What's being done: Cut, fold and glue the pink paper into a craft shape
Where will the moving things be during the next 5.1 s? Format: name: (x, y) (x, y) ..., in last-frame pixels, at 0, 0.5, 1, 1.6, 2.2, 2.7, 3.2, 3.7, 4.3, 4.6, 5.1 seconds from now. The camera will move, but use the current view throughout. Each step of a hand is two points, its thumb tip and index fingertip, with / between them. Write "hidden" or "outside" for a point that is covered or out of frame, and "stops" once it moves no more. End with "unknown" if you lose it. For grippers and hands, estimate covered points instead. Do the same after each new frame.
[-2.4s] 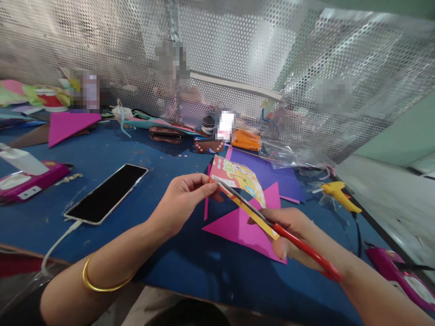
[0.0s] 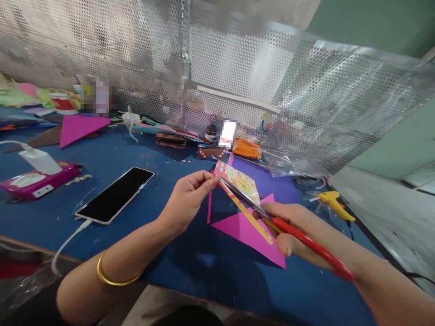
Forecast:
red and yellow scissors: (273, 221) (270, 221) (272, 223) (271, 220) (272, 222) (271, 223) (271, 225) (272, 225) (318, 213) (326, 206) (301, 210)
printed card with white back: (239, 182) (238, 181) (237, 180) (238, 179) (238, 183) (238, 183) (239, 184) (239, 185) (238, 186) (227, 163) (201, 148)
thin yellow printed card strip: (246, 214) (245, 211) (247, 213) (250, 213) (250, 212) (248, 212) (249, 214) (249, 211) (253, 206) (243, 163) (243, 159)
left hand: (221, 178)/(220, 187) (222, 179)/(220, 187) (221, 180)/(221, 188) (220, 183)/(220, 192) (221, 182)/(220, 190) (222, 184)/(222, 192) (224, 185)/(224, 194) (224, 185)/(225, 194) (222, 185)/(223, 187) (203, 155)/(203, 155) (232, 112)/(229, 123)
right hand: (281, 245)/(273, 235) (264, 238)/(267, 234) (278, 245)/(274, 236) (285, 234)/(270, 238) (284, 240)/(270, 238) (275, 241)/(256, 234) (273, 256)/(259, 235) (272, 248)/(257, 233) (354, 221)/(287, 209) (313, 196)/(305, 194) (285, 206)/(287, 200)

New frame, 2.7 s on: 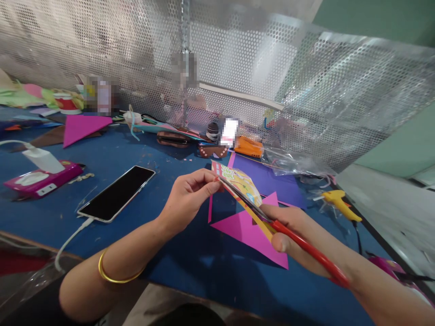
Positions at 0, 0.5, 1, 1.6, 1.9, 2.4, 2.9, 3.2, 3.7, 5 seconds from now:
red and yellow scissors: (273, 224) (273, 225) (274, 226) (323, 214) (331, 206) (305, 209) (303, 207) (296, 207) (295, 207) (290, 206)
printed card with white back: (239, 182) (240, 183) (240, 184) (239, 185) (228, 162) (201, 146) (199, 176) (197, 175) (203, 175) (201, 172)
thin pink paper strip: (210, 207) (210, 207) (210, 207) (210, 207) (210, 207) (210, 207) (210, 207) (210, 207) (210, 207) (208, 163)
thin yellow printed card strip: (249, 212) (250, 214) (250, 211) (254, 206) (246, 162) (248, 158) (225, 182) (207, 178) hidden (205, 170)
left hand: (222, 183)/(223, 191) (224, 184)/(224, 193) (225, 184)/(225, 193) (222, 183)/(223, 186) (202, 154)/(202, 154) (232, 109)/(229, 119) (225, 164)/(222, 167) (204, 164)/(201, 167) (199, 170)/(200, 178) (206, 155)/(203, 159)
right hand: (277, 243)/(258, 235) (275, 258)/(261, 235) (274, 250)/(259, 234) (362, 223)/(290, 209) (318, 196)/(309, 194) (288, 206)/(290, 200) (289, 201)/(289, 201) (283, 204)/(283, 203) (282, 205)/(283, 204) (279, 205)/(279, 204)

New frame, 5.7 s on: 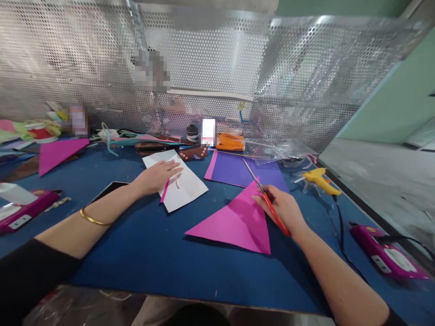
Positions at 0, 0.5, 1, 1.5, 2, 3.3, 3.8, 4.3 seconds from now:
red and yellow scissors: (265, 196) (267, 194) (276, 192) (272, 193) (279, 200) stops
pink paper triangle: (239, 223) (239, 223) (239, 223) (243, 220) (232, 200) (222, 187) (216, 190) (221, 199)
printed card with white back: (178, 182) (176, 180) (172, 175) stops
thin pink paper strip: (165, 189) (175, 187) (171, 181) stops
left hand: (173, 176)/(181, 171) (169, 184)/(169, 177) (207, 200)/(202, 196) (221, 228)/(211, 220) (211, 194)/(211, 194) (221, 196)/(219, 194) (220, 198)/(217, 202) (210, 193)/(211, 225)
right hand: (255, 196)/(258, 194) (257, 193)/(260, 193) (275, 192)/(279, 190) (274, 197)/(277, 193) (278, 186)/(277, 186) (230, 192)/(229, 204) (230, 212)/(221, 211) (229, 215)/(222, 214)

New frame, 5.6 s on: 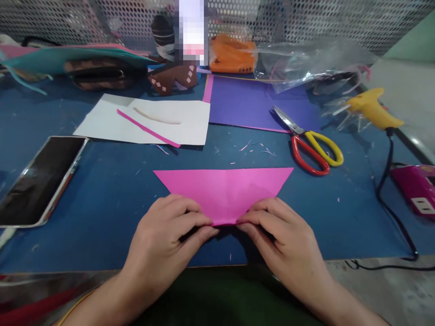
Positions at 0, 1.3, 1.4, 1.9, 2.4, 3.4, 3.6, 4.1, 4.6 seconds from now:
left hand: (213, 223)/(212, 225) (209, 213)/(204, 222) (210, 214)/(204, 224) (211, 215)/(202, 226) (209, 213)/(200, 228) (215, 224)/(234, 211) (210, 225)/(234, 210) (215, 246)/(233, 209) (224, 255)/(232, 224)
right hand: (244, 221)/(239, 224) (240, 212)/(251, 225) (240, 213)/(251, 225) (240, 212)/(252, 226) (239, 212)/(251, 225) (244, 213)/(252, 224) (257, 215)/(263, 224) (234, 258)/(227, 227) (240, 252)/(232, 226)

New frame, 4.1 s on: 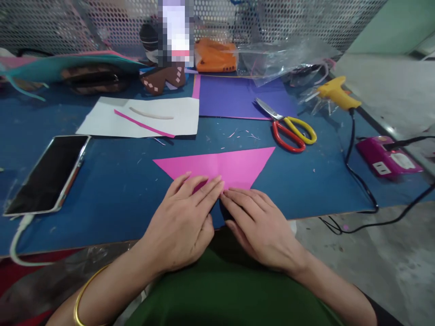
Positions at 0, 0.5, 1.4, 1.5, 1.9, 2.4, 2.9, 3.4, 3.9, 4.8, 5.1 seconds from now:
pink paper triangle: (217, 170) (217, 169) (219, 175) (220, 175) (217, 175) (214, 173) (214, 172) (213, 176) stops
left hand: (209, 213)/(223, 184) (218, 220)/(223, 195) (202, 222)/(214, 198) (199, 222)/(211, 198) (208, 229)/(214, 201) (216, 231)/(221, 200) (220, 229)/(224, 198) (213, 227)/(210, 200) (213, 229)/(207, 201) (219, 228)/(213, 199) (211, 231)/(207, 202)
right hand: (226, 221)/(220, 199) (231, 217)/(224, 199) (243, 216)/(238, 195) (244, 215)/(239, 195) (244, 216)/(237, 196) (215, 232)/(217, 196) (212, 233)/(218, 190) (226, 231)/(231, 197) (238, 227)/(241, 198) (226, 221)/(223, 197) (235, 220)/(230, 197)

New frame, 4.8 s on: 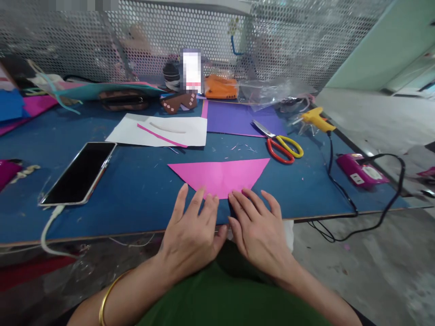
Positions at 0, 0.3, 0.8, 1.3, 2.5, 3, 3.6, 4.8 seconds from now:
red and yellow scissors: (277, 142) (277, 142) (277, 142) (277, 142) (273, 140) (270, 140) (238, 132) (227, 151)
pink paper triangle: (220, 178) (221, 180) (220, 180) (220, 178) (203, 118) (193, 118) (165, 96) (175, 106)
left hand: (225, 221)/(220, 197) (218, 223)/(215, 199) (213, 225)/(214, 200) (209, 229)/(210, 204) (215, 138)/(215, 143) (204, 135)/(207, 138) (187, 113)/(186, 122) (191, 122)/(195, 130)
right hand: (231, 215)/(228, 197) (238, 215)/(233, 197) (243, 215)/(240, 198) (243, 209)/(238, 195) (275, 150)/(279, 143) (279, 152)/(274, 138) (231, 128)/(226, 128) (215, 154)/(213, 157)

